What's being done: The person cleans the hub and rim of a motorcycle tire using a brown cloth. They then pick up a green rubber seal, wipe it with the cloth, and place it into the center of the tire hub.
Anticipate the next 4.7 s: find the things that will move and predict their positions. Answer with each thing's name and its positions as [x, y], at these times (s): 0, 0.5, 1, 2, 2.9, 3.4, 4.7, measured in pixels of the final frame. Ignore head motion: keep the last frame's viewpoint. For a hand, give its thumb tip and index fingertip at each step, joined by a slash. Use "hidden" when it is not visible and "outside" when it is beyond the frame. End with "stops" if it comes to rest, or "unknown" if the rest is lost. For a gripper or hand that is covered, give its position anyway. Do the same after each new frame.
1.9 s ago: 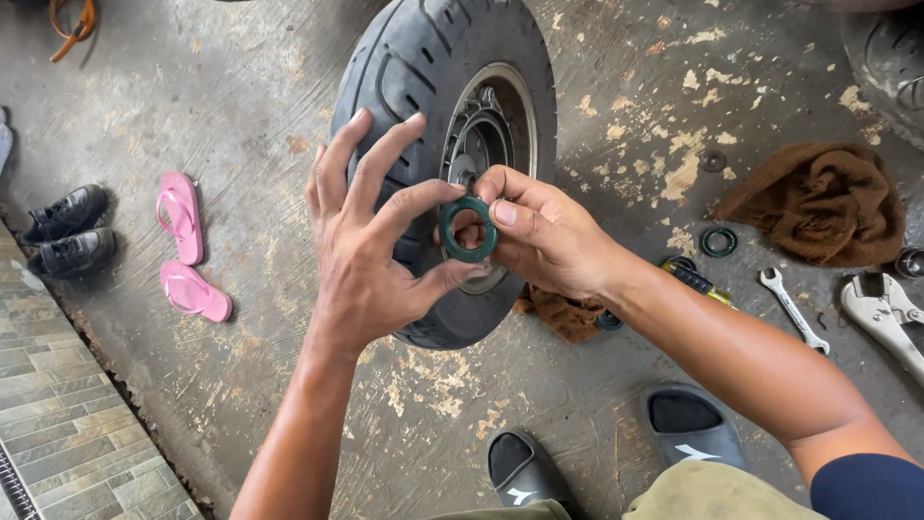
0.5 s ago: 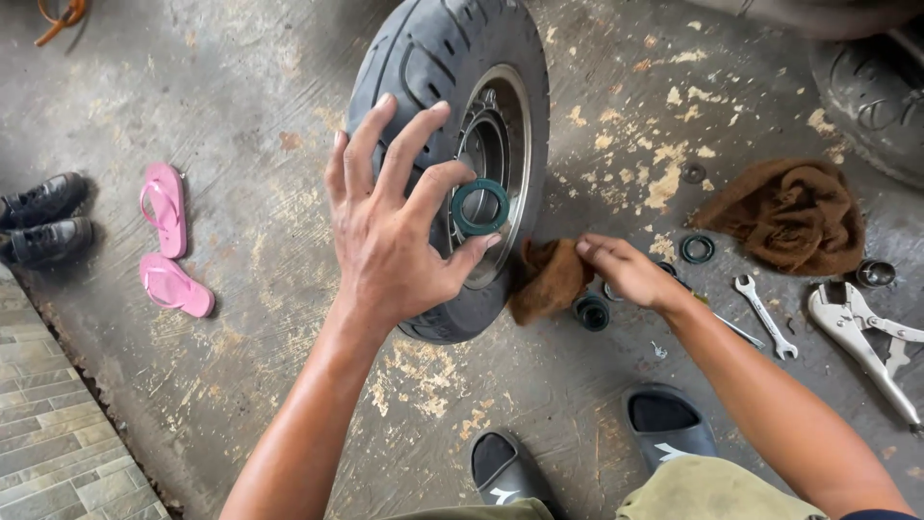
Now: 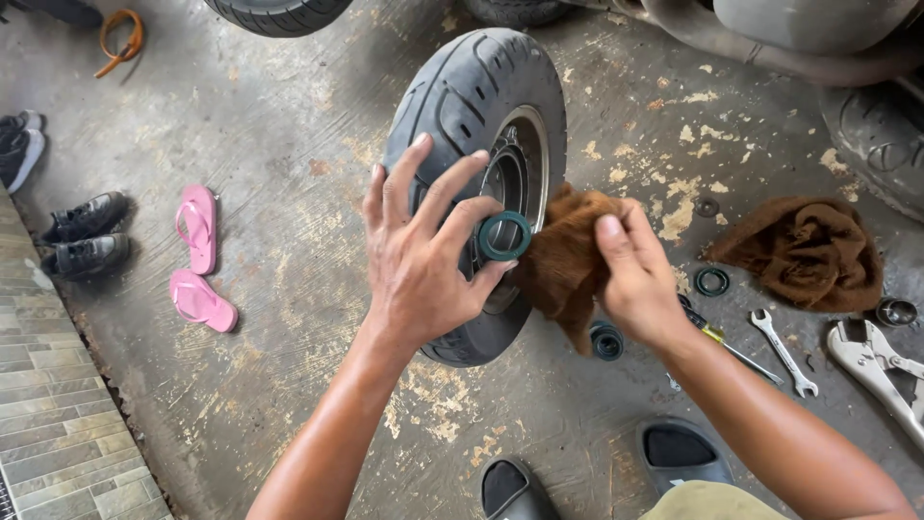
green rubber ring seal: [504, 235] [496, 230] [483, 230] [482, 223] [487, 238] [490, 241] [504, 244]
small brown cloth: [570, 260] [526, 216] [527, 194] [520, 208] [525, 185] [518, 193] [534, 198]
left hand: [506, 255]/[495, 211] [504, 257]/[490, 202] [479, 250]/[479, 197] [470, 248]/[475, 202] [492, 255]/[475, 220] [495, 256]/[482, 211] [525, 264]/[520, 190]
right hand: [606, 223]/[583, 217] [517, 221]/[510, 196] [509, 245]/[497, 219] [504, 272]/[491, 253] [523, 235]/[510, 220] [532, 242]/[507, 226] [539, 238]/[527, 225]

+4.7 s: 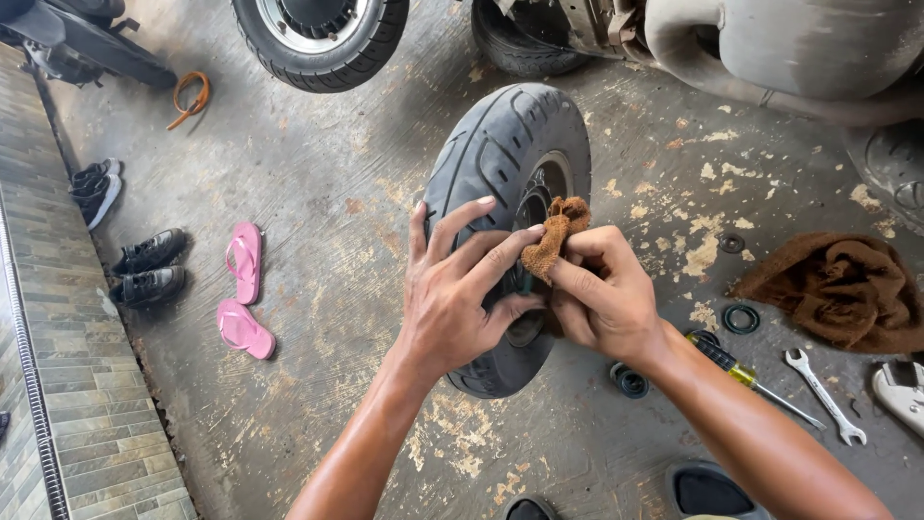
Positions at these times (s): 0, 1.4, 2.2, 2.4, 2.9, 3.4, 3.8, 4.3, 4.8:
green rubber ring seal: [524, 280] [568, 219] [513, 248] [512, 248] [507, 247] [507, 248] [508, 253] stops
small brown cloth: [554, 238] [654, 273] stops
left hand: [545, 300]/[539, 232] [508, 259]/[473, 187] [485, 251]/[436, 182] [483, 250]/[432, 181] [472, 253]/[427, 184] [465, 253]/[435, 187] [471, 259]/[437, 190] stops
right hand: [558, 276]/[547, 263] [551, 243]/[569, 190] [511, 268]/[517, 230] [510, 267]/[514, 230] [507, 267]/[512, 231] [504, 269]/[514, 236] [513, 275]/[514, 233] [512, 272]/[509, 235] [507, 274]/[508, 239]

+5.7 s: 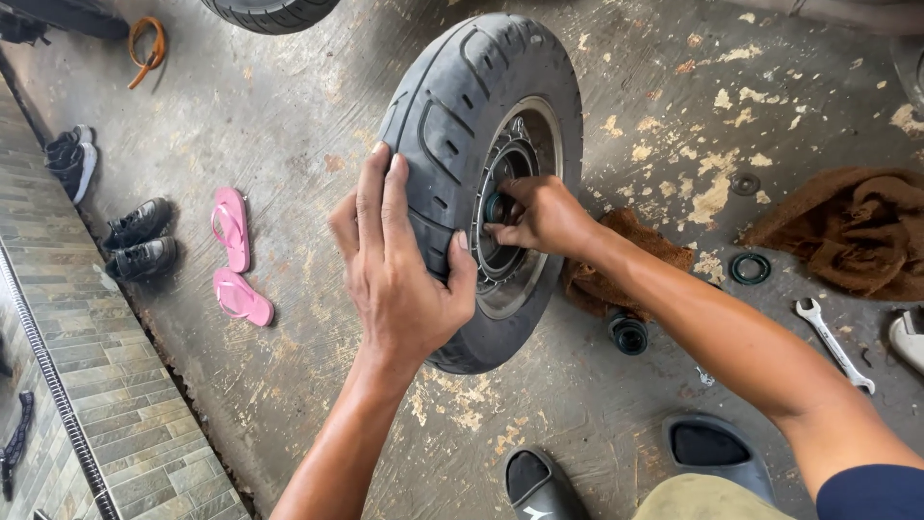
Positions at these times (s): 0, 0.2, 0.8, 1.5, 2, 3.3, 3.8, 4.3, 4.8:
scooter wheel with black tire and silver rim: [482, 194] [481, 193] [478, 217] [458, 243] [396, 238] [421, 194] [527, 152] [573, 183] [575, 140]
green rubber ring seal: [494, 208] [496, 206] [571, 248] [682, 256] [632, 270] [548, 255] [515, 325] [603, 225] [661, 119]
left hand: [451, 238]/[398, 162] [455, 237]/[401, 164] [442, 233]/[386, 159] [453, 222]/[350, 148] [393, 205]/[292, 127] [488, 137]/[390, 45] [502, 27]/[393, 21] outside outside
right hand: [494, 235]/[504, 205] [497, 230]/[506, 207] [581, 278]/[560, 223] [691, 295]/[670, 219] [636, 296]/[625, 247] [546, 276]/[538, 227] [499, 357]/[507, 297] [577, 252]/[596, 185] [624, 153]/[668, 76]

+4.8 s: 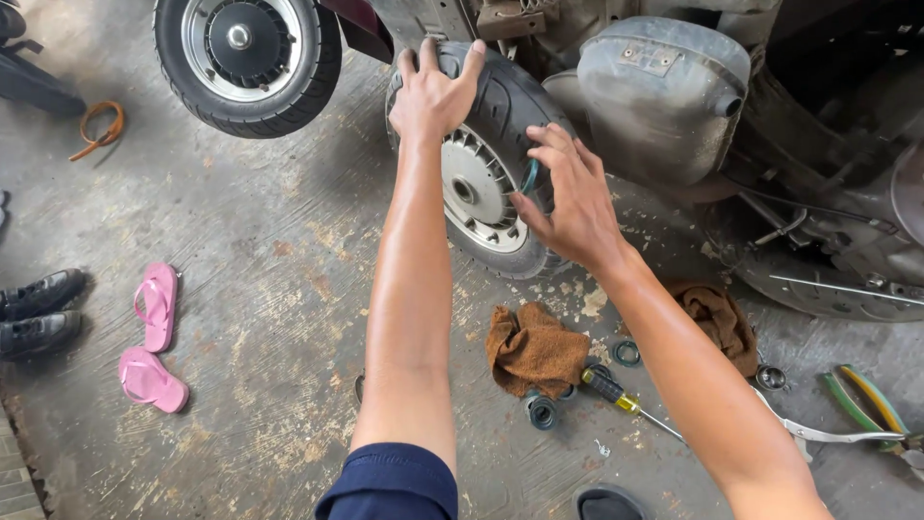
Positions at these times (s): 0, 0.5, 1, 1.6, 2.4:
scooter wheel with black tire and silver rim: [488, 162] [476, 155] [476, 152] [441, 181] [441, 181]
green rubber ring seal: [530, 176] [537, 164] [548, 153] [473, 267] [518, 327]
left hand: [477, 51]/[429, 38] [469, 71]/[428, 37] [461, 97]/[433, 60] [417, 270]/[424, 259] [499, 324]/[507, 322]
right hand: [511, 193]/[532, 154] [520, 182]/[542, 140] [532, 173]/[553, 129] [463, 286]/[471, 260] [522, 354]/[514, 305]

